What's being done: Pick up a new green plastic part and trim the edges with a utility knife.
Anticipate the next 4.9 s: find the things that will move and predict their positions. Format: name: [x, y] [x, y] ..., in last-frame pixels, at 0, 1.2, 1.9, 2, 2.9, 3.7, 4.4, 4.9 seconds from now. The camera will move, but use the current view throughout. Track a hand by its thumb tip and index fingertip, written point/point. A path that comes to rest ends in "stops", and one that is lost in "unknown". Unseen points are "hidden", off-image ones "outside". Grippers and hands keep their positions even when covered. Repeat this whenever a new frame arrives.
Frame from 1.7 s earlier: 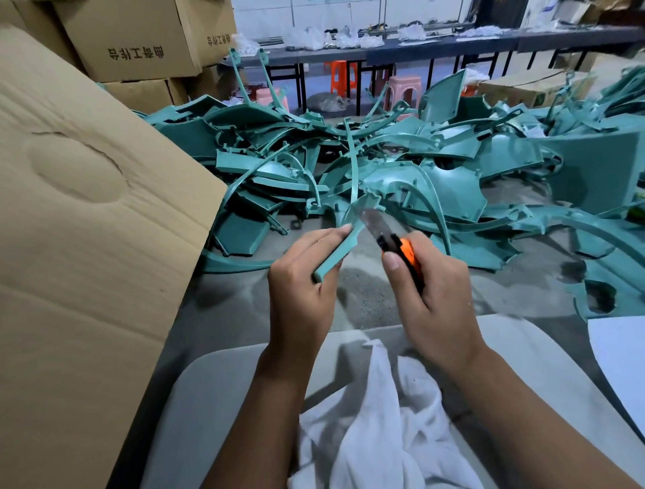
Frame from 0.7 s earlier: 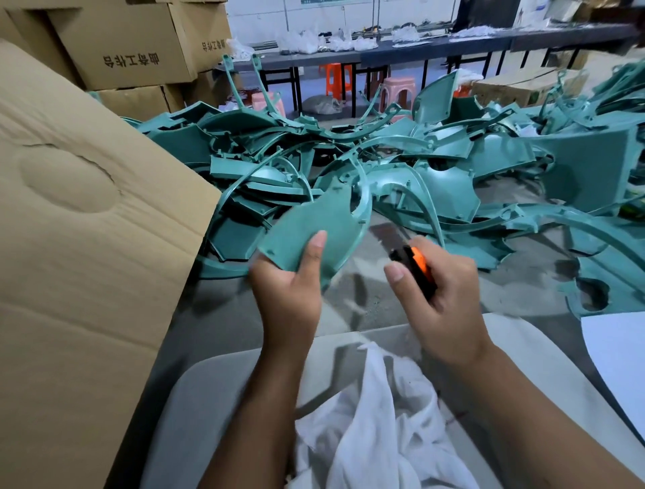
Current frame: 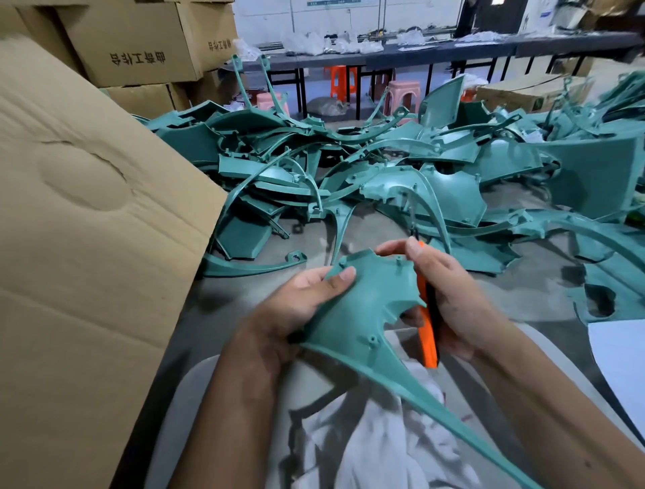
green plastic part: [365, 308] [344, 254] [344, 270] [331, 269] [329, 274] [340, 283] [333, 280] [330, 283]
orange utility knife: [426, 297] [434, 279] [426, 273] [428, 273] [419, 276] [425, 281] [396, 260] [382, 279]
left hand: [355, 274]/[371, 286] [325, 242]/[321, 255] [306, 240]/[315, 240] [294, 240]/[305, 239] [295, 241]/[311, 241] [309, 241]/[322, 248] [310, 244]/[332, 252] [304, 247]/[322, 276]
right hand: [407, 239]/[381, 255] [398, 246]/[414, 263] [384, 266]/[400, 288] [386, 267]/[402, 287] [377, 278]/[395, 295] [382, 270]/[384, 257] [387, 255]/[390, 276] [363, 274]/[374, 286]

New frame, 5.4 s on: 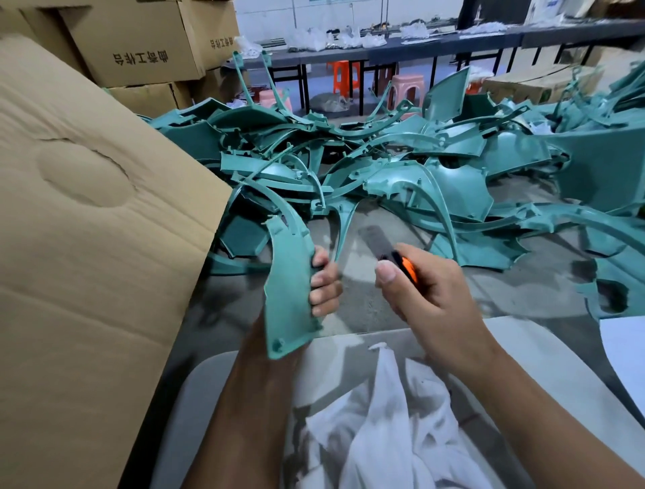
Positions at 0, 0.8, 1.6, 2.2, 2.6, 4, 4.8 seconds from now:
green plastic part: [290, 282] [353, 262] [295, 221] [323, 235] [341, 271] [360, 300] [384, 253]
orange utility knife: [402, 266] [429, 310] [460, 243] [438, 250] [437, 267] [436, 268] [444, 280]
left hand: [335, 250]/[352, 265] [331, 250]/[320, 226] [294, 230]/[299, 223] [307, 245]/[314, 241] [318, 275]/[337, 263] [337, 300]/[363, 290] [394, 274]/[411, 255]
right hand: [376, 261]/[395, 296] [380, 288]/[371, 296] [446, 217]/[439, 250] [426, 235]/[434, 257] [432, 233]/[443, 274] [424, 247]/[459, 288] [436, 241]/[435, 236]

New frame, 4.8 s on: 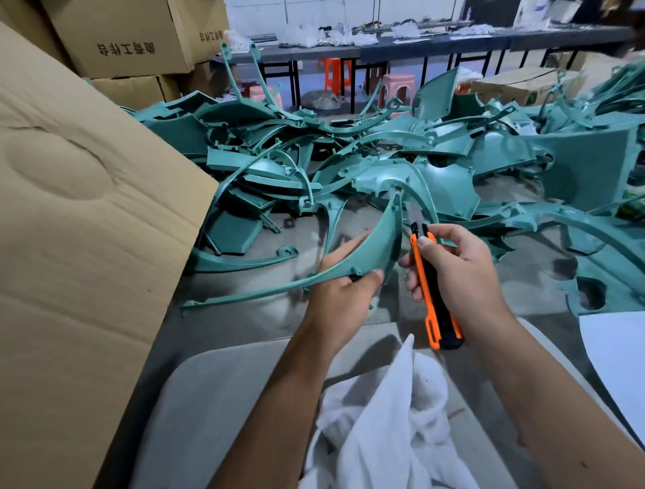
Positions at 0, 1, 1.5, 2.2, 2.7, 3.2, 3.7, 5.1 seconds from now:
green plastic part: [371, 250] [371, 251] [362, 247] [340, 274] [336, 276] [321, 276] [323, 295] [389, 219]
orange utility knife: [430, 277] [421, 276] [417, 289] [432, 274] [431, 275] [403, 255] [402, 264] [477, 229]
left hand: [381, 271]/[397, 252] [375, 276]/[387, 260] [366, 273]/[371, 263] [338, 288]/[341, 271] [339, 290]/[329, 268] [297, 270]/[322, 251] [301, 295]/[326, 271] [367, 294]/[394, 226]
right hand: [423, 238]/[422, 233] [416, 236]/[420, 240] [411, 252]/[414, 256] [396, 256]/[402, 273] [396, 264]/[400, 277] [412, 231]/[419, 271] [418, 235]/[424, 273] [443, 218]/[439, 222]

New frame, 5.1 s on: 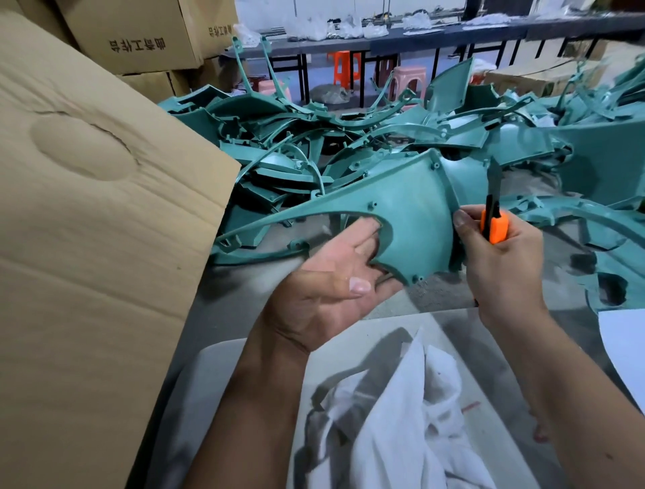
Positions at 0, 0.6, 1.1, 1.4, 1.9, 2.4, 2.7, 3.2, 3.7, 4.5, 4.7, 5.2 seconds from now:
green plastic part: [403, 212] [381, 282] [314, 187] [270, 192] [378, 188] [388, 178] [382, 183] [396, 183] [406, 200] [392, 186] [389, 185] [380, 186]
orange utility knife: [493, 222] [437, 251] [461, 218] [523, 197] [385, 260] [394, 256] [400, 251] [401, 250] [467, 217] [406, 251] [402, 250] [426, 239]
left hand: [382, 286]/[408, 219] [356, 220]/[418, 259] [294, 205]/[317, 189] [290, 218]/[273, 197] [362, 250]/[384, 249] [378, 257]/[405, 240] [381, 258]/[384, 229] [395, 253]/[404, 214] [422, 254]/[428, 238] [395, 257]/[407, 224] [394, 253]/[403, 226] [396, 249]/[392, 235]
right hand: [458, 211]/[454, 215] [411, 249]/[429, 269] [445, 218]/[453, 230] [518, 190]/[498, 203] [361, 269]/[385, 242] [369, 269]/[398, 241] [379, 260]/[405, 234] [384, 258]/[405, 234] [461, 209]/[467, 216] [385, 252]/[410, 232] [382, 252]/[409, 230] [431, 233]/[425, 220]

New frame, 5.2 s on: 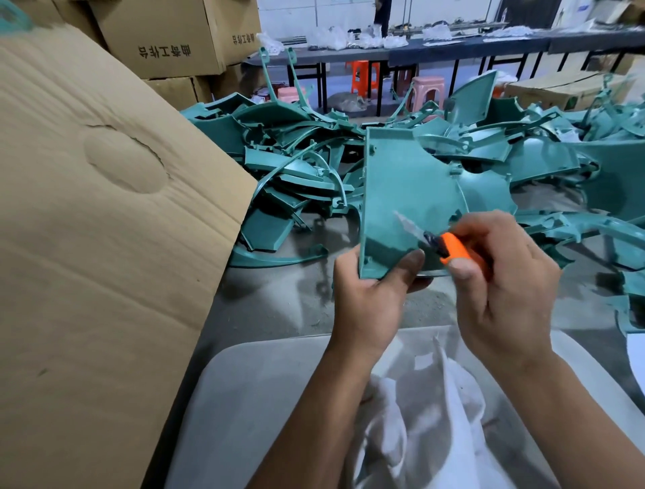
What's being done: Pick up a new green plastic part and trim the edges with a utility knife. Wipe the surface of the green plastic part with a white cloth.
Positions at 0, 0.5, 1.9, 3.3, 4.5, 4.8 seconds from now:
green plastic part: [405, 197] [326, 182] [374, 288] [387, 205] [413, 293] [414, 281]
orange utility knife: [453, 251] [516, 216] [425, 276] [417, 274] [464, 317] [477, 329]
white cloth: [421, 429] [421, 429] [421, 429] [469, 229] [459, 211] [463, 212]
left hand: [418, 259]/[415, 245] [311, 213]/[310, 203] [353, 269]/[350, 261] [359, 211]/[348, 169] [390, 258]/[406, 250] [384, 253]/[398, 237]
right hand: [461, 245]/[451, 232] [512, 218]/[524, 200] [432, 284]/[412, 262] [425, 237]/[408, 244] [448, 233]/[482, 274] [453, 239]/[487, 277]

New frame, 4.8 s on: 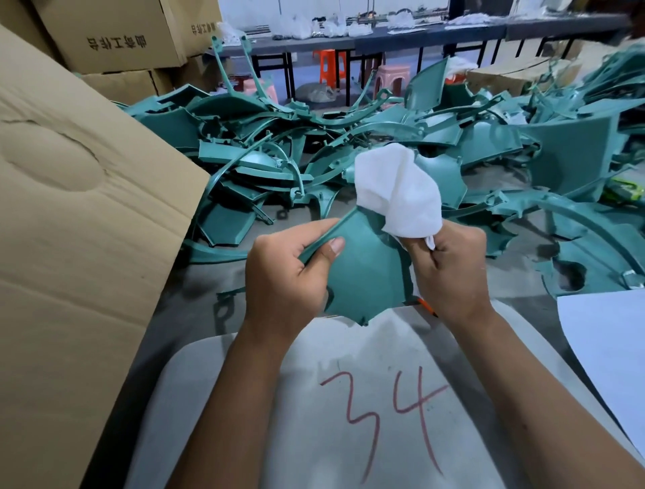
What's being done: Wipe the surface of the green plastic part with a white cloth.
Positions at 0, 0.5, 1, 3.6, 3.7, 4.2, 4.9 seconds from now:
green plastic part: [365, 264] [353, 248] [391, 264] [354, 282] [366, 274] [372, 247] [318, 220]
orange utility knife: [425, 305] [436, 306] hidden hidden hidden [409, 291] hidden
white cloth: [399, 194] [437, 193] [444, 174] [472, 183] [457, 184] [432, 180] [412, 194]
left hand: [332, 239]/[346, 223] [302, 226]/[301, 200] [361, 230]/[334, 199] [332, 235]/[351, 278] [349, 242]/[365, 293] [317, 207]/[360, 228] [267, 224]/[295, 236]
right hand: [400, 222]/[432, 255] [438, 202]/[425, 239] [447, 198]/[439, 244] [424, 195]/[399, 184] [391, 202]/[375, 206] [419, 208]/[443, 246] [366, 227]/[367, 257]

